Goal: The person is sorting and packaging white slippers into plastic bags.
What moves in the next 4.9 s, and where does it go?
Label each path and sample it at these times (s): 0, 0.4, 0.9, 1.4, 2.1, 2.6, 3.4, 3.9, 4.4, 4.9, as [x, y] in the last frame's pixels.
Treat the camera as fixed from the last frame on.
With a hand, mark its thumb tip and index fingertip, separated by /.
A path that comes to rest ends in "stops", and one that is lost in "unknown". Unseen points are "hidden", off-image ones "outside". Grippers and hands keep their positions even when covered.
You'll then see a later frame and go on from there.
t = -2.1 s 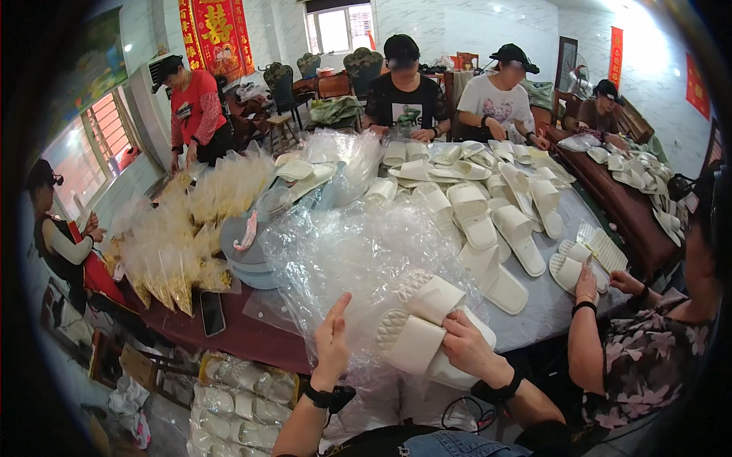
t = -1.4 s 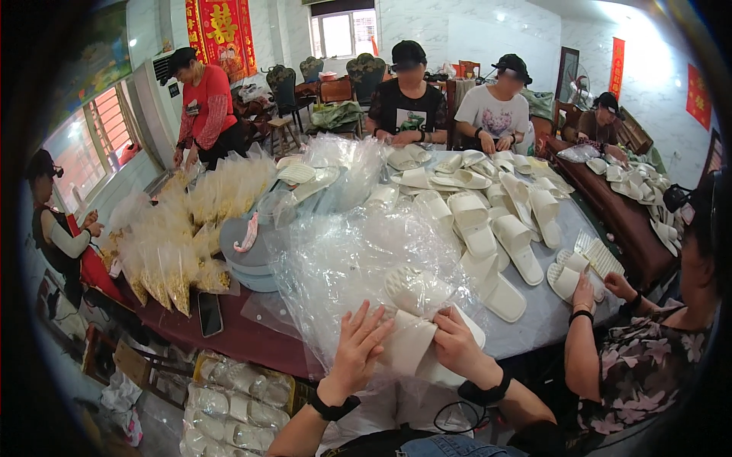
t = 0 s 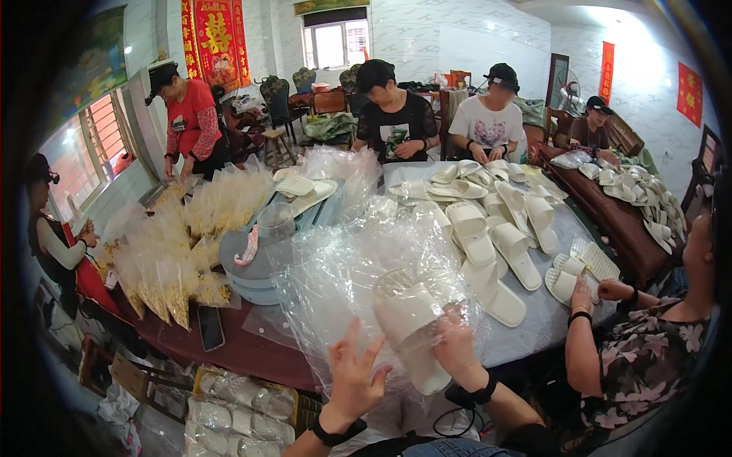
pair of white slippers: [416, 322] [395, 330] [393, 308] [398, 293] [415, 287] [400, 285] [403, 300] [403, 300] [391, 296] [399, 300]
clear plastic bag: [383, 297] [376, 309] [381, 323] [382, 311] [401, 292] [396, 295] [396, 306] [395, 305] [395, 302] [398, 312]
left hand: [386, 371]/[389, 345] [395, 365]/[413, 332] [431, 412]/[462, 392] [385, 400]/[358, 365] [376, 344]/[359, 315] [395, 371]/[393, 342] [382, 373]/[388, 342] [381, 378]/[369, 331] [363, 350]/[346, 321] [377, 363]/[364, 329]
right hand: [440, 332]/[436, 317] [401, 362]/[394, 347] [397, 317]/[397, 308] [399, 302]/[399, 293] [419, 312]/[414, 302] [420, 347]/[406, 325] [425, 336]/[435, 322] [430, 335]/[430, 334] [434, 303]/[420, 304] [442, 318]/[435, 307]

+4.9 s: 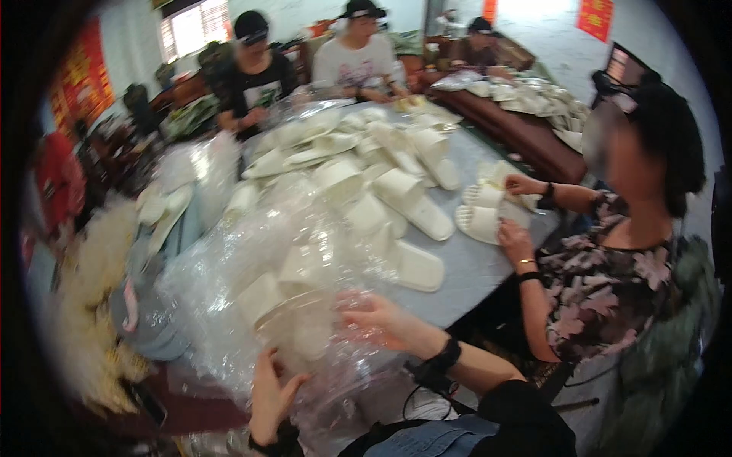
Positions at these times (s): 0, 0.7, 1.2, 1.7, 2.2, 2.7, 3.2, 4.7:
pair of white slippers: [291, 311] [278, 308] [280, 293] [285, 307] [287, 313] [238, 400] outside hidden
clear plastic bag: [297, 320] [288, 318] [288, 301] [293, 308] [295, 311] [250, 388] outside hidden
left hand: [304, 378]/[273, 348] [250, 360]/[261, 338] [284, 362]/[262, 334] [267, 367]/[261, 353] [276, 351]/[262, 339] [248, 433]/[220, 398] outside [301, 375]/[272, 346]
right hand: [346, 315]/[336, 299] [351, 315]/[333, 274] [353, 312]/[337, 275] [357, 307]/[351, 290] [378, 329]/[374, 293] [379, 317]/[364, 301] [376, 305]/[365, 288] [369, 326]/[334, 306]

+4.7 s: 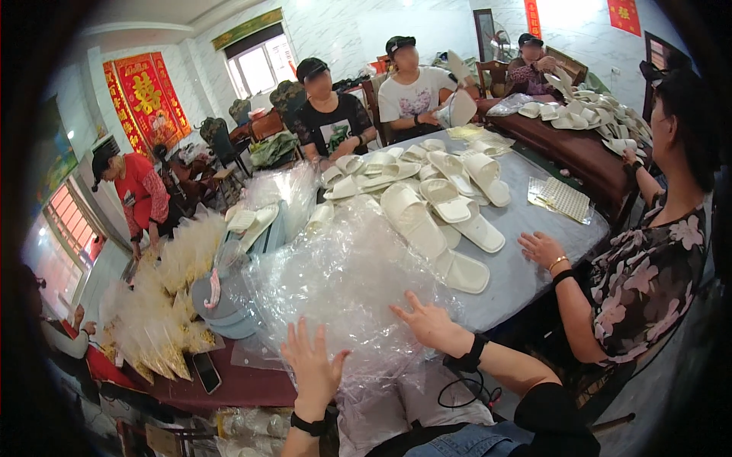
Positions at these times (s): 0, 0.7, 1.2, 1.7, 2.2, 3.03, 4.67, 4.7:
pair of white slippers: [413, 219] [413, 219] [413, 219] [419, 209] [434, 203] [425, 320] [377, 329] [377, 328]
left hand: [351, 357]/[331, 328] [373, 358]/[359, 322] [375, 355]/[357, 321] [368, 349]/[355, 320] [372, 348]/[345, 313] [343, 334]/[341, 320] [357, 346]/[326, 318] [357, 346]/[327, 318]
right hand: [420, 326]/[391, 306] [419, 321]/[397, 303] [430, 228]/[423, 212] [434, 210]/[423, 204] [442, 208]/[430, 205] [472, 318]/[452, 313] [388, 332]/[382, 328] [387, 331]/[380, 327]

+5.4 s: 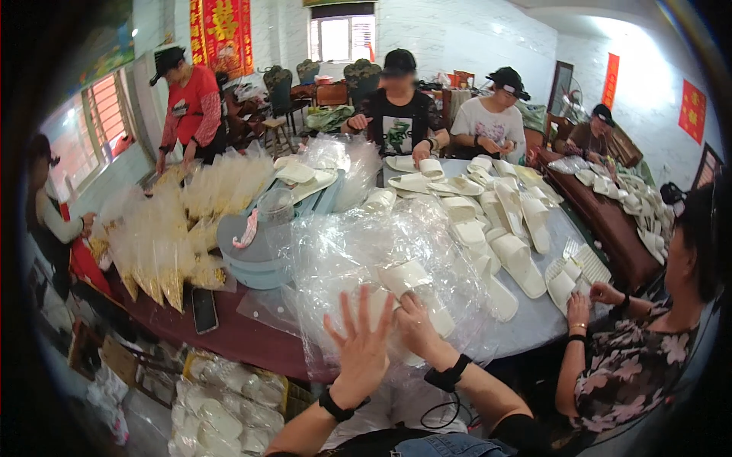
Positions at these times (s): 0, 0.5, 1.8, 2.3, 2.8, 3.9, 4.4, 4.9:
pair of white slippers: [400, 303] [396, 297] [427, 278] [403, 301] [393, 295] [400, 302] stops
clear plastic bag: [389, 291] [386, 293] [402, 296] [393, 308] [390, 302] [396, 302] [397, 309] [392, 312]
left hand: [377, 336]/[383, 296] [414, 343]/[431, 319] [379, 345]/[376, 319] [358, 323]/[356, 294] [419, 380]/[425, 336] [371, 370]/[383, 362] [355, 390]/[376, 371] [353, 362]/[355, 359]
right hand: [396, 321]/[394, 316] [394, 323]/[393, 300] [415, 298]/[415, 291] [394, 317]/[398, 308] [384, 314]/[384, 300] [490, 363]/[479, 348] [474, 347]/[456, 335] [462, 330]/[465, 331]

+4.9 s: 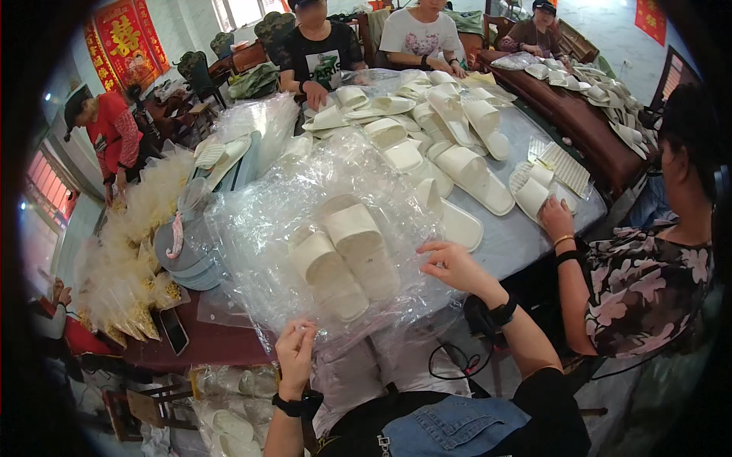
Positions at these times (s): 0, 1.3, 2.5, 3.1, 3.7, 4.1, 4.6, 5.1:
pair of white slippers: [344, 259] [325, 259] outside outside hidden hidden hidden hidden
clear plastic bag: [341, 268] [323, 266] outside outside hidden hidden hidden hidden
left hand: [316, 336]/[317, 331] [328, 305]/[317, 275] outside outside [254, 451]/[226, 455] [246, 453]/outside [323, 368]/[301, 330] [340, 351]/[322, 302]
right hand: [424, 270]/[429, 270] [386, 278]/[369, 259] [395, 279]/[376, 263] [394, 277]/[375, 261] [390, 293]/[375, 273] [389, 294]/[374, 272] [372, 299]/[358, 275] [443, 269]/[448, 241]

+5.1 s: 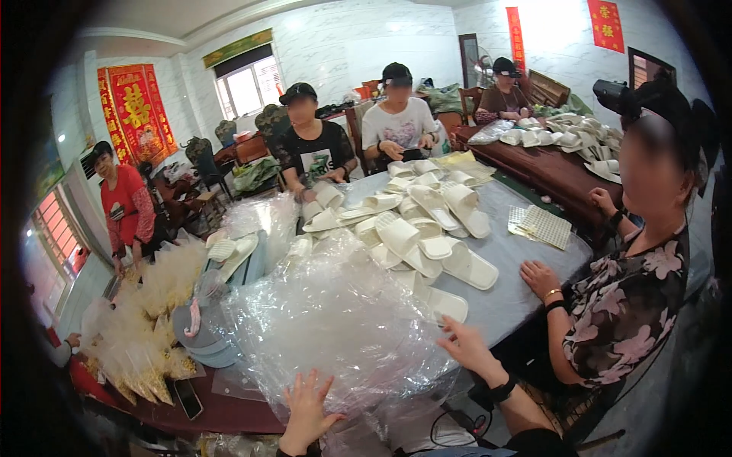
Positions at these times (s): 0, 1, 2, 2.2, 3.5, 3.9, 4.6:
pair of white slippers: [398, 241] [398, 241] [419, 242] [418, 242] [345, 313] [338, 326] [338, 326]
left hand: [349, 419]/[331, 378] [351, 402]/[339, 371] [339, 403]/[341, 372] [343, 404]/[340, 373] [356, 396]/[349, 365] [345, 418]/[328, 379] outside/[342, 448]
right hand: [439, 343]/[442, 317] [406, 281]/[406, 270] [426, 255]/[429, 242] [417, 245]/[421, 244] [361, 324]/[350, 323] [393, 357]/[369, 353] [405, 412]/[371, 407]

